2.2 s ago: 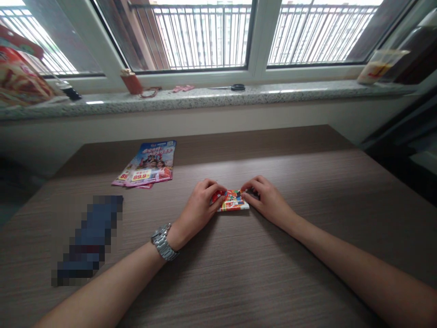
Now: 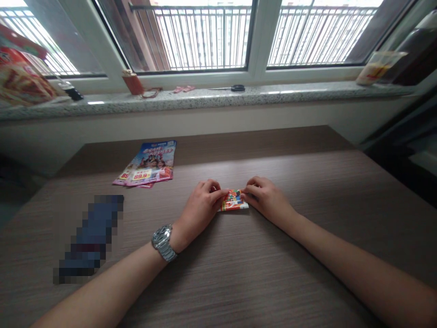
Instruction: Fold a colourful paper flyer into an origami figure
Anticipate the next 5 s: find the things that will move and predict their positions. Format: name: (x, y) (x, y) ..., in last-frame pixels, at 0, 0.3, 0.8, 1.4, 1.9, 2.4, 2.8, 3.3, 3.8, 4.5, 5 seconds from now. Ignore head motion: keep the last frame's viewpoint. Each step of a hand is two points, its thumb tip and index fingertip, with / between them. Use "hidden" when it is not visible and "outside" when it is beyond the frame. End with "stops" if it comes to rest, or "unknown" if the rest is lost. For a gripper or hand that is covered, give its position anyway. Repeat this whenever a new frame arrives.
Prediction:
left hand: (225, 199)/(230, 194) (226, 198)/(232, 194) (226, 199)/(232, 193) (223, 201)/(232, 195) (228, 205)/(234, 198) stops
right hand: (242, 195)/(243, 196) (244, 193)/(242, 196) (236, 216)/(229, 198) (236, 217)/(229, 199) (237, 216)/(228, 200) (237, 213)/(228, 201) (236, 208)/(229, 202) (240, 219)/(229, 209) (240, 223)/(229, 211) (262, 220)/(248, 212) (236, 209)/(228, 193)

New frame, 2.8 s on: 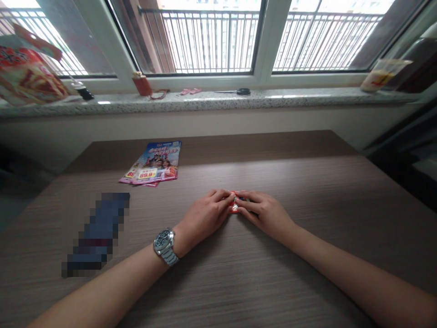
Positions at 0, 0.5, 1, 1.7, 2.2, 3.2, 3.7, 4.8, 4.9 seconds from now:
left hand: (234, 210)/(239, 199) (233, 209)/(239, 199) (233, 209)/(239, 199) (234, 209)/(239, 198) (234, 209)/(239, 198) (222, 213)/(241, 211) (234, 219)/(243, 202) (240, 230)/(246, 207) (240, 230)/(246, 207)
right hand: (240, 209)/(232, 203) (244, 220)/(233, 210) (244, 223)/(233, 212) (265, 222)/(252, 213) (240, 210)/(232, 193) (242, 207)/(232, 193) (245, 201)/(237, 197) (244, 184)/(246, 187) (244, 185)/(246, 187)

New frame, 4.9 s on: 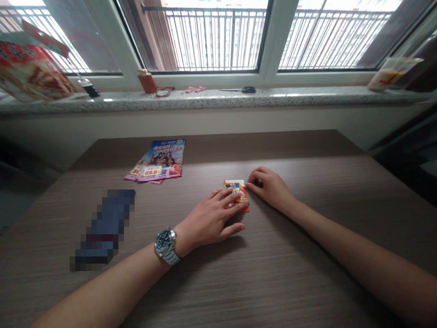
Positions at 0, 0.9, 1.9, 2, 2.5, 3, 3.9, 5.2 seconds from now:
left hand: (245, 228)/(251, 205) (242, 220)/(247, 203) (239, 216)/(246, 199) (240, 217)/(246, 198) (232, 207)/(240, 191) (231, 204)/(241, 192) (231, 206)/(240, 194) (233, 204)/(235, 201)
right hand: (248, 183)/(251, 186) (247, 208)/(252, 207) (251, 203)/(245, 198) (250, 205)/(241, 196) (250, 205)/(240, 196) (247, 204)/(238, 188) (248, 202)/(237, 188) (248, 207)/(240, 198)

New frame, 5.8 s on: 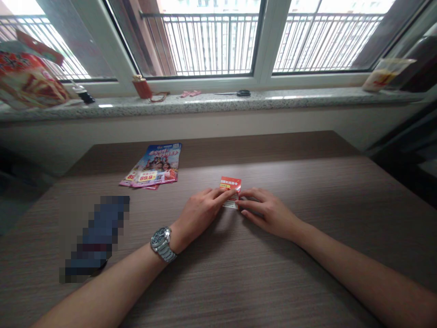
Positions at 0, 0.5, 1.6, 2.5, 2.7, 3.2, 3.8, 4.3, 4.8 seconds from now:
left hand: (223, 202)/(236, 190) (214, 195)/(216, 193) (230, 214)/(238, 200) (235, 221)/(244, 205) (235, 225)/(245, 210) (236, 225)/(245, 209) (236, 228)/(245, 211) (234, 224)/(244, 211) (233, 223)/(242, 213)
right hand: (244, 213)/(236, 206) (247, 209)/(240, 209) (254, 203)/(246, 204) (244, 192)/(242, 193) (243, 193)/(242, 193) (246, 206)/(238, 199) (249, 211)/(237, 202) stops

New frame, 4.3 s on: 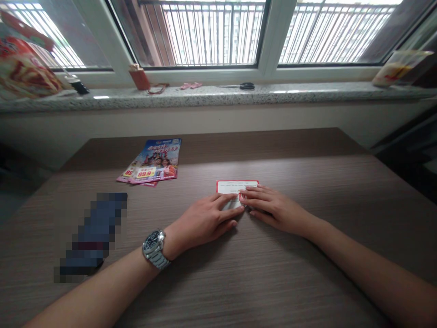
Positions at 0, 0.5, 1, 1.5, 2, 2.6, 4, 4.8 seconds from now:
left hand: (235, 223)/(246, 210) (234, 222)/(244, 212) (234, 227)/(244, 214) (231, 222)/(239, 212) (237, 225)/(246, 212) (238, 233)/(247, 214) (240, 234)/(249, 215) (238, 241)/(249, 215)
right hand: (253, 213)/(239, 203) (253, 212)/(239, 203) (253, 212)/(239, 203) (254, 213)/(239, 202) (253, 212)/(239, 203) (253, 211)/(240, 205) (257, 212)/(245, 208) (267, 195)/(256, 188)

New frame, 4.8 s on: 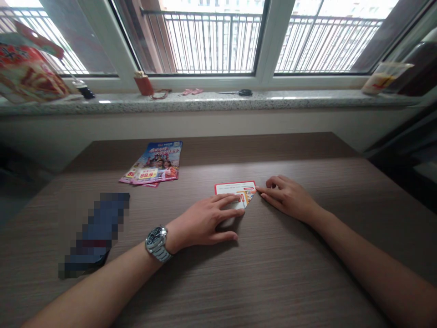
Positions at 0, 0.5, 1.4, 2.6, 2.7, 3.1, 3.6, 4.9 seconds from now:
left hand: (237, 239)/(247, 214) (237, 238)/(247, 215) (235, 236)/(245, 212) (233, 235)/(245, 214) (234, 236)/(245, 214) (233, 235)/(246, 213) (235, 236)/(247, 213) (230, 220)/(242, 210)
right hand: (264, 196)/(255, 189) (255, 210)/(242, 198) (254, 212)/(241, 197) (252, 215)/(239, 204) stops

